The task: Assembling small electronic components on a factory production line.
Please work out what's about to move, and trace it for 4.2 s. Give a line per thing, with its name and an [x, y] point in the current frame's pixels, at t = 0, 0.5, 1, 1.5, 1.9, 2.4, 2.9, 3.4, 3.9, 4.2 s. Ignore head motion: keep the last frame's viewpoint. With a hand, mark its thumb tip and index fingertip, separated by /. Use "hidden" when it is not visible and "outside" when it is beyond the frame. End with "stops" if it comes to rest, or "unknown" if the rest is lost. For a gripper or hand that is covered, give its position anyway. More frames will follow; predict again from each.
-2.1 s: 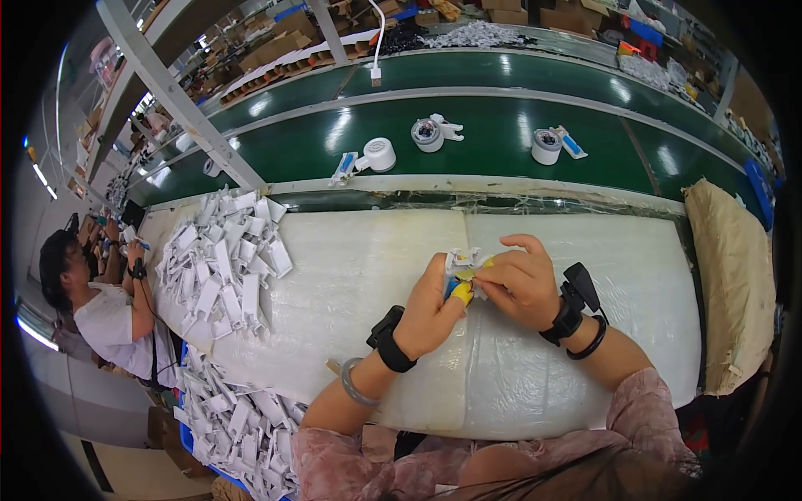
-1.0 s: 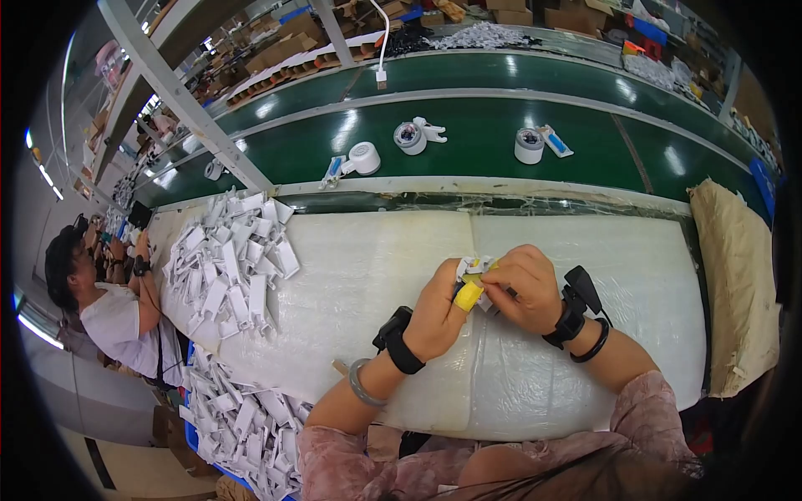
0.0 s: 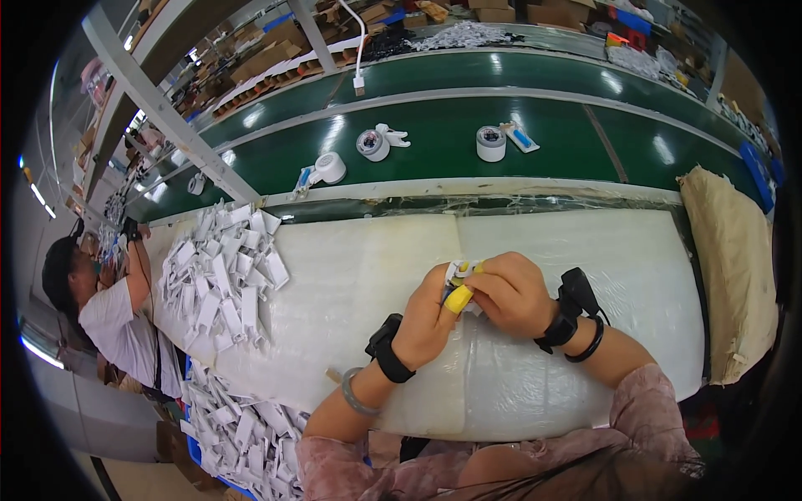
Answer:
white mini fan assembly with blue battery: [465, 281] [444, 288] [441, 291] [442, 282] [501, 240] [549, 133] stops
white mini fan assembly with blue battery: [323, 170] [323, 170] [323, 170] [323, 170] [323, 170] [291, 173] [321, 170] [500, 249] [497, 300] [492, 294]
left hand: [462, 292]/[465, 272] [460, 287]/[469, 268] [462, 286]/[470, 268] [459, 289]/[468, 271] [432, 266]/[428, 235] [285, 196]/[274, 179] [311, 183]/[307, 169] [452, 278]/[453, 239] [467, 305]/[454, 253] [461, 294]/[433, 238]
right hand: [475, 292]/[470, 280] [473, 289]/[471, 280] [475, 288]/[473, 279] [473, 291]/[469, 281] [522, 214]/[521, 204] [529, 217]/[525, 187] [523, 225]/[516, 198] [473, 285]/[456, 259] [476, 294]/[473, 284] [480, 271]/[482, 263]

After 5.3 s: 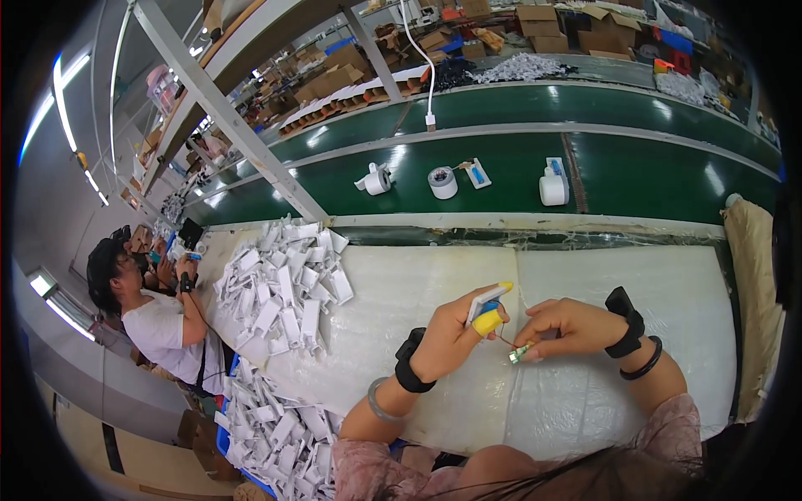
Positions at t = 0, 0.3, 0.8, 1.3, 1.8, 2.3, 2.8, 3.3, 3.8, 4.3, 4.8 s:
white mini fan assembly with blue battery: [499, 313] [488, 304] [503, 303] [532, 318] [506, 308] stops
left hand: [492, 315]/[502, 289] [484, 297]/[494, 281] [489, 307]/[500, 288] [500, 309]/[507, 290] [503, 322]/[509, 295] [489, 304]/[502, 290] [498, 320]/[509, 295] [497, 325]/[511, 293] [495, 326]/[494, 274] [496, 330]/[509, 295] [504, 325]/[507, 296]
right hand: [531, 356]/[518, 349] [527, 317]/[529, 310] [525, 306]/[532, 300] [533, 300]/[541, 295] [527, 307]/[528, 300] [529, 308]/[528, 301] [523, 317]/[523, 310] stops

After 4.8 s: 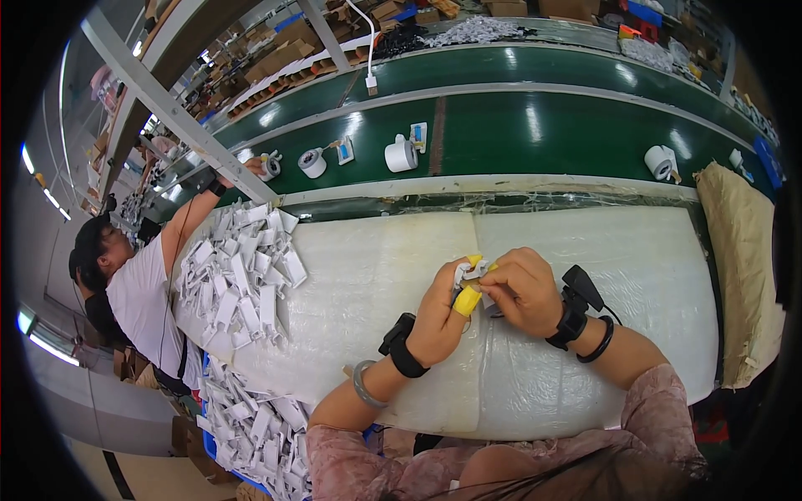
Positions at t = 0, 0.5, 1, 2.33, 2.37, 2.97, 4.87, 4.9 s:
white mini fan assembly with blue battery: [474, 283] [470, 280] [506, 205] [470, 127] stops
white mini fan assembly with blue battery: [320, 160] [320, 160] [320, 160] [291, 170] [290, 170] [457, 225] [470, 265] [469, 264]
left hand: [469, 296]/[470, 265] [458, 287]/[467, 264] [428, 259]/[431, 236] [320, 173]/[317, 167] [319, 173]/[315, 165] [414, 309]/[434, 286] [456, 286]/[455, 256] [456, 287]/[454, 256]
right hand: [487, 287]/[490, 281] [478, 302]/[483, 276] [505, 228]/[498, 221] [493, 266]/[484, 255] [492, 266]/[484, 255] [493, 261]/[474, 241] [490, 280]/[477, 265] [489, 281]/[476, 266]

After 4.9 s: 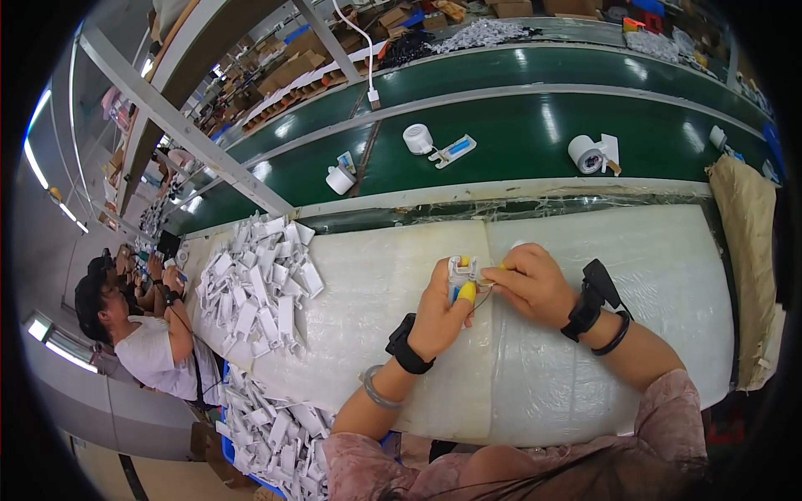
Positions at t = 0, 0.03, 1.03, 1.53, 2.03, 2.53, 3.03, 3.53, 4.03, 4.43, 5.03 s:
white mini fan assembly with blue battery: [469, 278] [468, 278] [479, 284] [482, 285] stops
left hand: [467, 295]/[466, 265] [467, 296]/[465, 265] [474, 310]/[477, 266] [479, 310]/[482, 270] [476, 309]/[482, 272] [483, 305]/[481, 274] [480, 304]/[484, 279] [484, 303]/[483, 274] [484, 300]/[489, 268] [485, 298]/[490, 272] [486, 298]/[494, 286]
right hand: [501, 288]/[486, 273] [500, 289]/[486, 274] [495, 297]/[496, 286] stops

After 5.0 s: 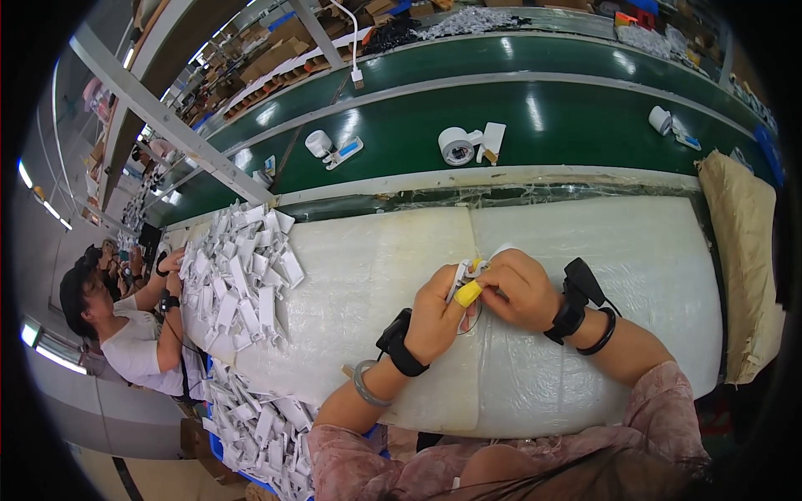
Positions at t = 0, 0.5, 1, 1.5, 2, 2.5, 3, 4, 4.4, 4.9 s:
white mini fan assembly with blue battery: [470, 278] [475, 284] [398, 213] [263, 163] stops
white mini fan assembly with blue battery: [470, 145] [470, 145] [470, 145] [437, 147] [473, 190] [510, 251] [525, 278] [514, 279] [483, 266] [462, 265]
left hand: [471, 287]/[479, 274] [452, 267]/[467, 261] [337, 192]/[363, 193] [423, 162]/[407, 126] [463, 201]/[454, 186] [473, 267]/[463, 230] [494, 292]/[499, 248] [490, 276]/[489, 244] [476, 272]/[483, 247] [449, 247]/[464, 239]
right hand: [485, 288]/[484, 280] [488, 276]/[485, 263] [505, 236]/[501, 224] [503, 239]/[496, 228] [511, 207]/[496, 210] [501, 229]/[500, 244] [527, 242]/[538, 263] [520, 257]/[535, 271] [507, 277]/[520, 273] [498, 247]/[509, 242]

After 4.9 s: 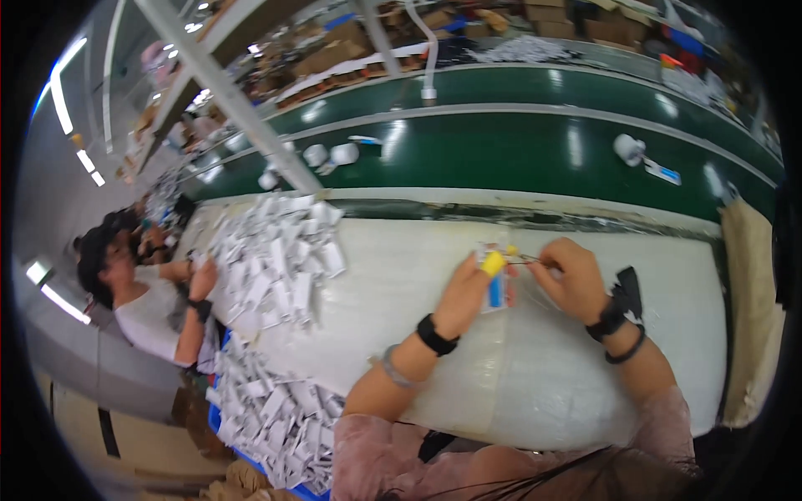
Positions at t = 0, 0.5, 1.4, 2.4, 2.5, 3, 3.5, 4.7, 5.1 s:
white mini fan assembly with blue battery: [504, 277] [510, 280] [523, 277] [523, 278] [523, 278] [522, 277] [522, 283] [513, 282] [514, 284]
left hand: [495, 258]/[508, 254] [495, 269]/[503, 261] [515, 295]/[520, 261] [518, 289]/[519, 254] [518, 287]/[520, 254] [513, 282]/[520, 259] [520, 274]/[528, 268] [516, 277]/[513, 265] [517, 279]/[513, 266]
right hand: [537, 265]/[548, 263] [530, 271]/[534, 263] [527, 288]/[529, 279] [530, 285]/[531, 277] [530, 286]/[531, 277] [528, 285]/[526, 277] [533, 282]/[535, 274] [537, 272]/[523, 274] [534, 274]/[522, 278]

